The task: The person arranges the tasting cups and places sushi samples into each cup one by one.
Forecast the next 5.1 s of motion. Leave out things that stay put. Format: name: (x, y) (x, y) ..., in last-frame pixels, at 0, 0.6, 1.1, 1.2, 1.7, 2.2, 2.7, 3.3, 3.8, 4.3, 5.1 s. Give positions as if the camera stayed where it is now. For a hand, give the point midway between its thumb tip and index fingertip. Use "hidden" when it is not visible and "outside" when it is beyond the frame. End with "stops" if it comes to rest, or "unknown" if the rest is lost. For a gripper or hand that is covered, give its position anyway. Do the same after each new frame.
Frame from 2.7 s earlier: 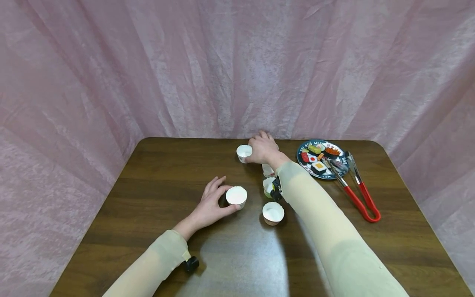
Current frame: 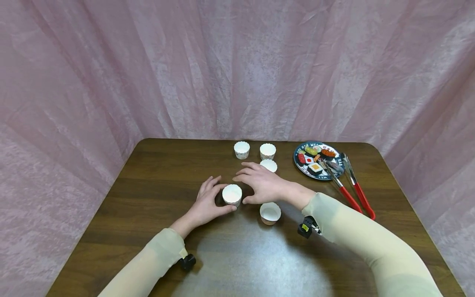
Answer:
white patterned paper cup: (232, 196) (232, 195) (233, 195) (232, 195) (232, 194) (231, 194) (232, 193) (234, 183) (241, 163) (243, 165) (241, 167)
right hand: (236, 190) (232, 193) (232, 197) (231, 197) (232, 197) (231, 196) (232, 195) (233, 184) (239, 164) stops

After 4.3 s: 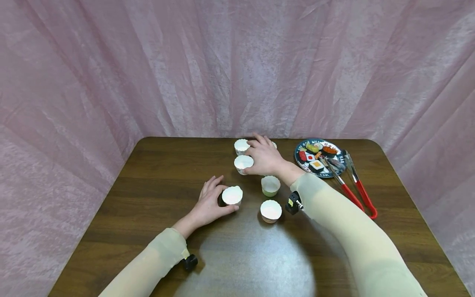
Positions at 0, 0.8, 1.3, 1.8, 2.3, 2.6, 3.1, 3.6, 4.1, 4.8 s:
right hand: (241, 164) (240, 165) (240, 164) (240, 165) (242, 165) (241, 169) (240, 178) (238, 186) (238, 189) (237, 190)

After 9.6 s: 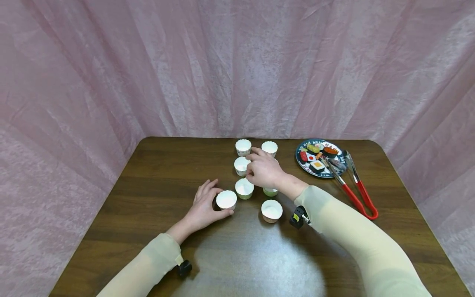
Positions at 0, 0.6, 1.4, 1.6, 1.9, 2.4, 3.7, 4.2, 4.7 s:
white paper cup: (226, 201) (226, 202) (227, 201) (227, 201) (226, 201) (229, 204) (241, 217) stops
left hand: (227, 202) (226, 202) (215, 204) (210, 205) (202, 205) (202, 207) unknown
right hand: (248, 177) (245, 173) (227, 198) (226, 200) (226, 202) (228, 205) (241, 217) (238, 214) (254, 194)

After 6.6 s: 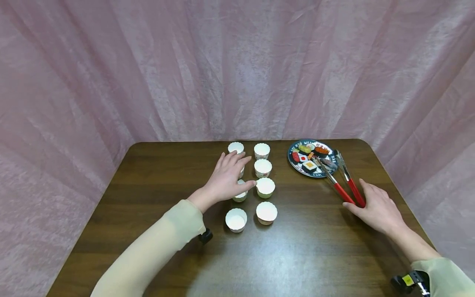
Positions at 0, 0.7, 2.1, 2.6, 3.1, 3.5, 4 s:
red-handled metal tongs: (344, 183) (344, 183) (344, 184) (345, 184) (357, 179) (365, 172) (364, 168)
left hand: (251, 169) (260, 149) stops
right hand: (347, 190) (344, 186) (342, 194) (343, 193) (355, 184) (366, 177) (370, 173)

